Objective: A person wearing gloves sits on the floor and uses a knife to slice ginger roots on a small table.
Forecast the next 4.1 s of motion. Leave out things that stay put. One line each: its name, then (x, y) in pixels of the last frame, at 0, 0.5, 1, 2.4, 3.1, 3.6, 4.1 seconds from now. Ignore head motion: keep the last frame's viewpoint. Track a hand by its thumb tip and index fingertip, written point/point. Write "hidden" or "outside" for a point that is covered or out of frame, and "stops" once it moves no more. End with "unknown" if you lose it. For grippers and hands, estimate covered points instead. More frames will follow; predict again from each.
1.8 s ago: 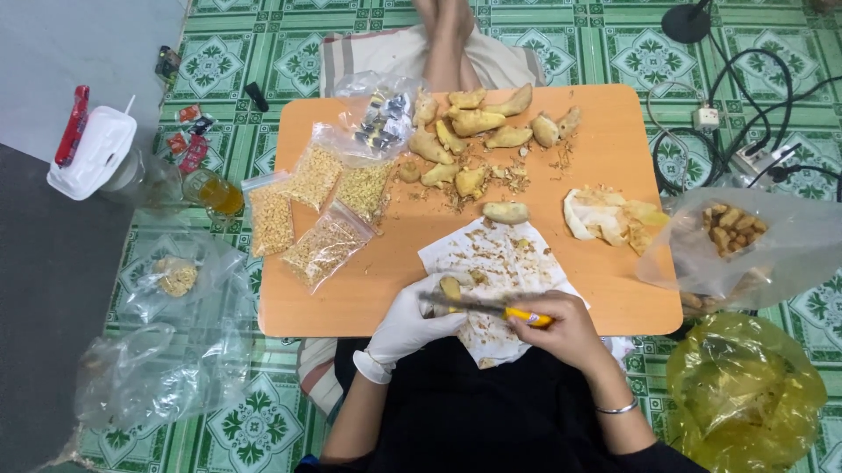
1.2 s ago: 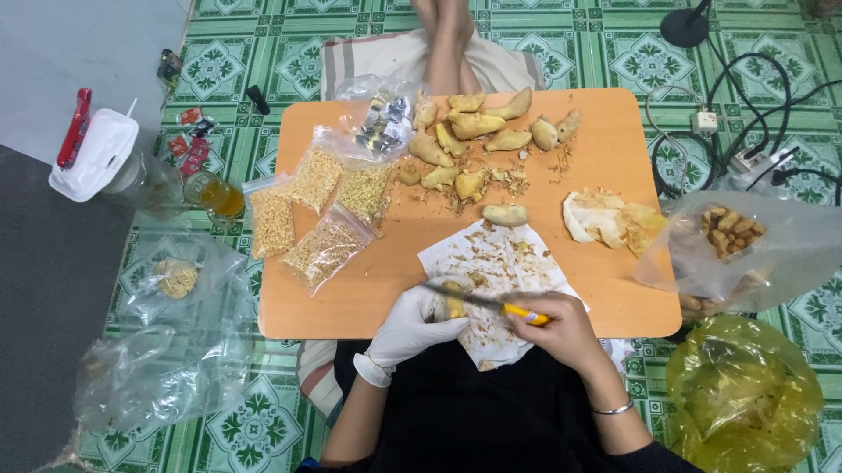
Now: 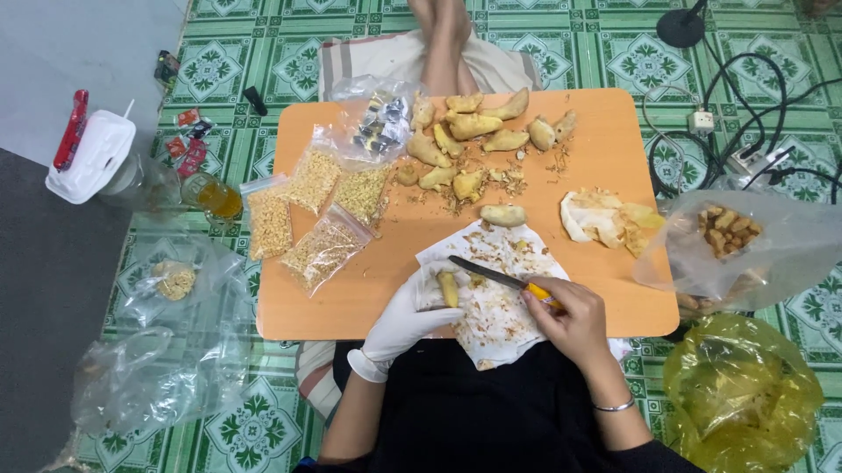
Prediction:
left hand: (467, 316)/(458, 265) (460, 321)/(456, 276) (465, 320)/(463, 281) (457, 317)/(451, 270) (461, 316)/(452, 264) (467, 316)/(456, 267) (461, 306)/(445, 249)

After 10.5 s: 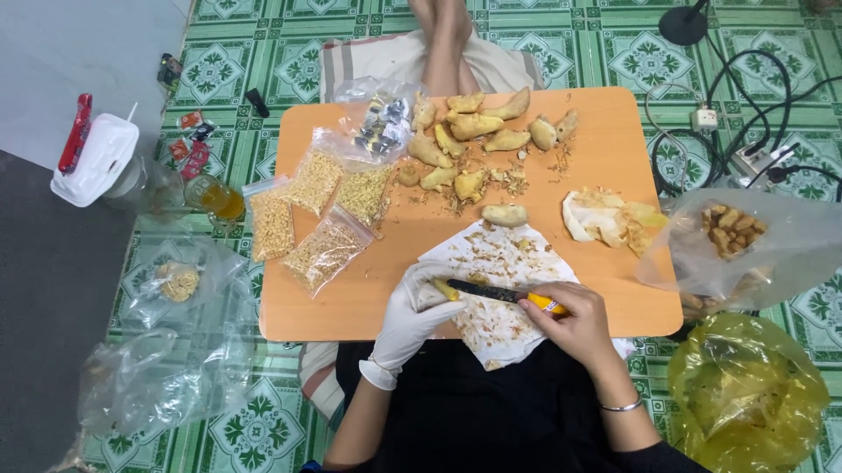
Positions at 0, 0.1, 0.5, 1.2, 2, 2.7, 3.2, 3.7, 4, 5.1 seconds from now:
yellow-handled knife: (514, 296) (514, 292) (511, 303) (507, 305) (533, 265) (516, 266) (581, 290) (556, 269) stops
small peeled ginger piece: (446, 289) (445, 286) (443, 281) (446, 282) (441, 273) (441, 271) (437, 269) (437, 272) (418, 219) (392, 211)
left hand: (468, 309)/(450, 270) (467, 308)/(450, 270) (469, 313)/(445, 265) (471, 317)/(447, 264) (458, 289)/(449, 254) (455, 285)/(444, 249) (448, 290)/(441, 248) (450, 294)/(435, 250) (451, 247)/(413, 189) (420, 240)/(412, 260)
right hand: (525, 303)/(531, 298) (523, 301)/(529, 296) (519, 307)/(525, 301) (518, 312)/(523, 305) (543, 284)/(540, 268) (560, 299)/(531, 268) (634, 328)/(607, 290) (591, 290)/(588, 261) (586, 290)/(583, 262) (586, 286)/(581, 265)

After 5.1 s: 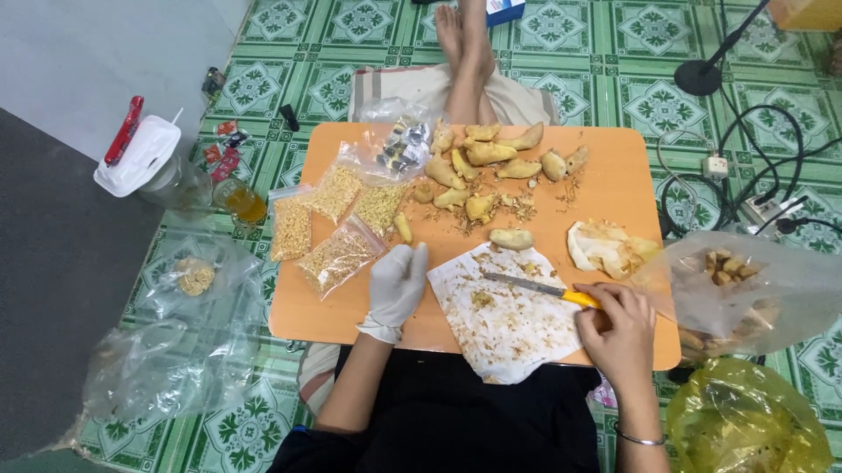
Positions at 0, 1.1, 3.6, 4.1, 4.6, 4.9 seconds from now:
yellow-handled knife: (554, 290) (530, 289) (582, 264) stops
white paper towel with peelings: (504, 309) (494, 298) (486, 277) stops
left hand: (427, 252)/(418, 271) (441, 278)/(449, 243) (403, 267)/(396, 236) (405, 270)/(400, 240) (421, 256)/(419, 232) (422, 258)/(418, 238)
right hand: (584, 311)/(580, 290) (558, 311)/(554, 293) outside unknown

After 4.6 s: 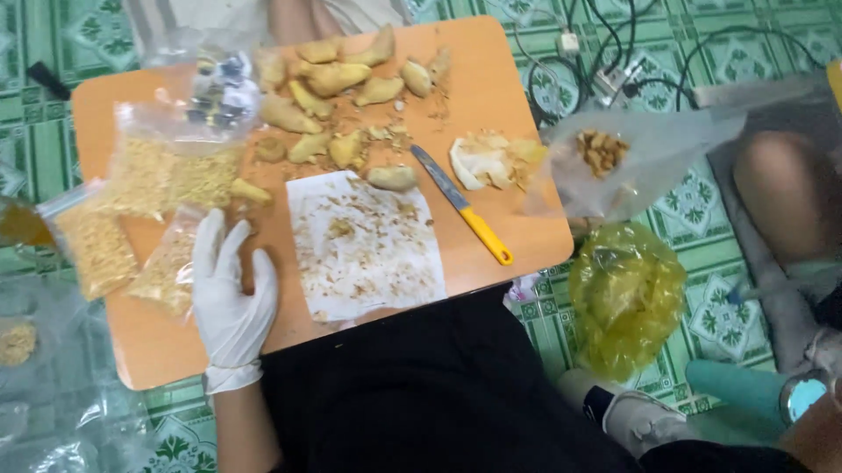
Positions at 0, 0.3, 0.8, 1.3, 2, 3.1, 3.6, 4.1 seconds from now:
yellow plastic bag: (626, 300) (626, 300) (630, 287) (626, 308) (640, 337) (639, 327) stops
left hand: (262, 255)/(249, 225) (265, 257)/(252, 231) (260, 256)/(251, 231) (250, 256)/(244, 231) (248, 259)/(243, 233) stops

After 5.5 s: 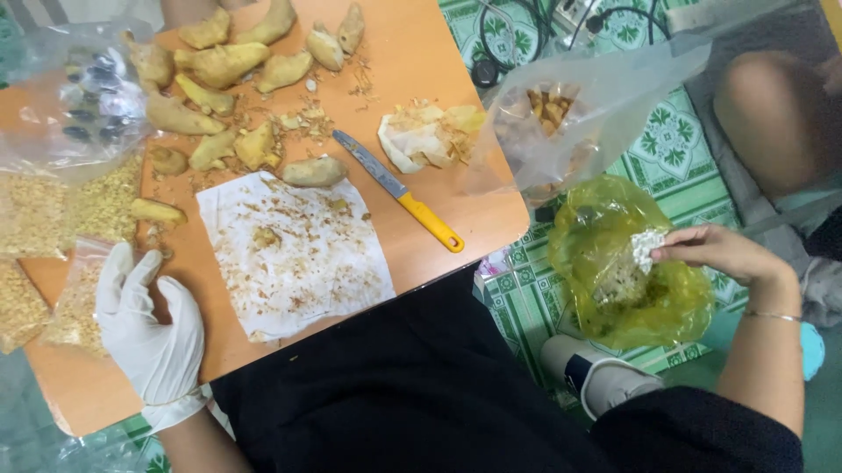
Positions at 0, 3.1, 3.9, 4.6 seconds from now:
translucent plastic bag of ginger: (563, 121) (563, 121) (563, 121) (432, 139)
left hand: (167, 286)/(155, 257) (241, 301)/(96, 279) (195, 379)/(166, 330) (466, 108)/(464, 112)

